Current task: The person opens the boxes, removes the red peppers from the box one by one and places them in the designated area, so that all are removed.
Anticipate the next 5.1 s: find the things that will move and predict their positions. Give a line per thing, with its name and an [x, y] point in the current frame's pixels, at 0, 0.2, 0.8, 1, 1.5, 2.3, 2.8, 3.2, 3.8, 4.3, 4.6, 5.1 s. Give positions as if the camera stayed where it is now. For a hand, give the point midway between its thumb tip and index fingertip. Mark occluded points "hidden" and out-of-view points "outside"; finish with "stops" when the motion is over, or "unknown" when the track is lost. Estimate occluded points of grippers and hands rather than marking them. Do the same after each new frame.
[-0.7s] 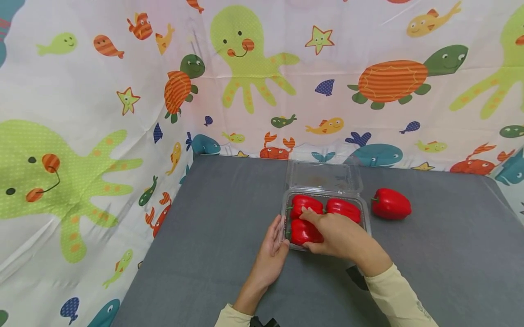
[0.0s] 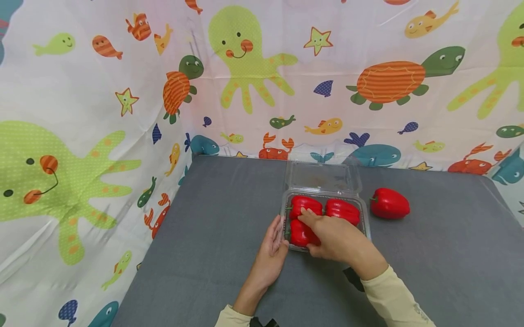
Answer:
red bell pepper: [305, 233] [305, 232] [306, 232] [307, 232] [308, 231] [309, 231] [310, 230] [316, 225] [327, 219] [339, 214] [348, 214] [363, 210]
right hand: [305, 233] [305, 232] [307, 232] [307, 232] [310, 229] [312, 227] [313, 227] [320, 224] [332, 219] [344, 215] [352, 215] [367, 211]

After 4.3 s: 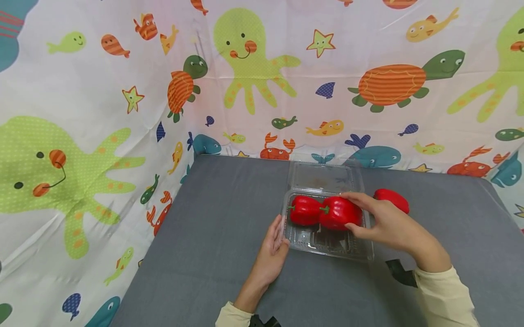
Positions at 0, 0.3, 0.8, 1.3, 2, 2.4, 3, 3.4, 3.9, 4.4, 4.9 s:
red bell pepper: [340, 213] [349, 214] [364, 210] [379, 208] [397, 205] [411, 205] [429, 207] [436, 210] [441, 213] stops
right hand: [344, 214] [353, 214] [367, 210] [383, 208] [401, 208] [413, 206] [429, 207] [437, 208] [443, 209] [442, 214] [441, 214]

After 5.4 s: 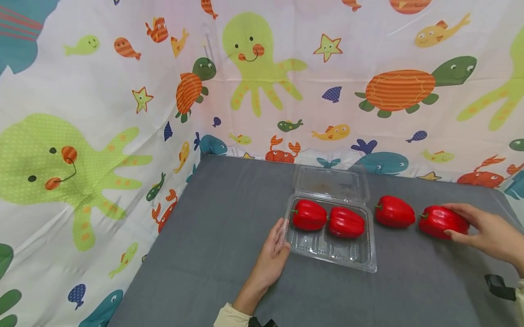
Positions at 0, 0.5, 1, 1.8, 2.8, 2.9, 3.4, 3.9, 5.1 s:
right hand: [445, 222] [444, 222] [446, 220] [435, 212] [377, 210] [372, 211] [350, 217] [342, 220] [339, 220]

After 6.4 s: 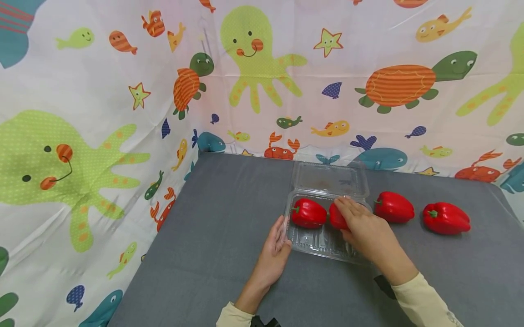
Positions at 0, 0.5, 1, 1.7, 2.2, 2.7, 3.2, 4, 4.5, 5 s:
red bell pepper: [346, 215] [348, 214] [352, 213] [358, 212] [368, 212] [380, 214] [394, 217] [403, 228] [404, 235] [402, 238]
right hand: [339, 218] [342, 217] [345, 217] [354, 214] [366, 213] [380, 217] [394, 222] [401, 232] [402, 237] [398, 238]

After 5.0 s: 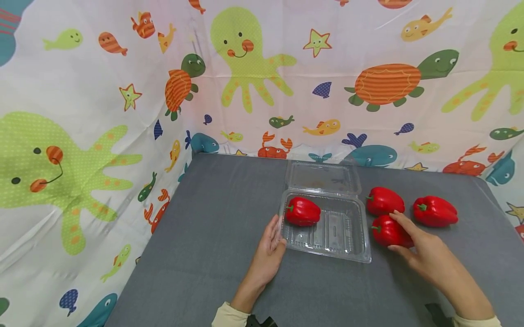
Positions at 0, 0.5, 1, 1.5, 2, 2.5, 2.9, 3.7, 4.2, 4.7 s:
right hand: [389, 233] [388, 234] [388, 234] [392, 235] [387, 219] [334, 205] [320, 205] [304, 208] stops

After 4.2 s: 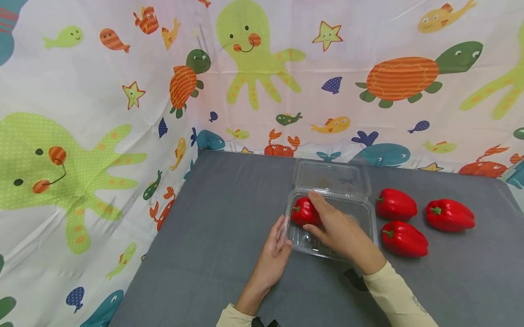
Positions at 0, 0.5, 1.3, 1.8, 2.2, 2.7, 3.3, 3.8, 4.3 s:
red bell pepper: [309, 213] [309, 212] [309, 211] [309, 211] [309, 212] [311, 211] [315, 208] [319, 207] [323, 206]
right hand: [308, 211] [308, 211] [307, 210] [307, 210] [308, 211] [310, 210] [315, 208] [320, 207] [324, 207]

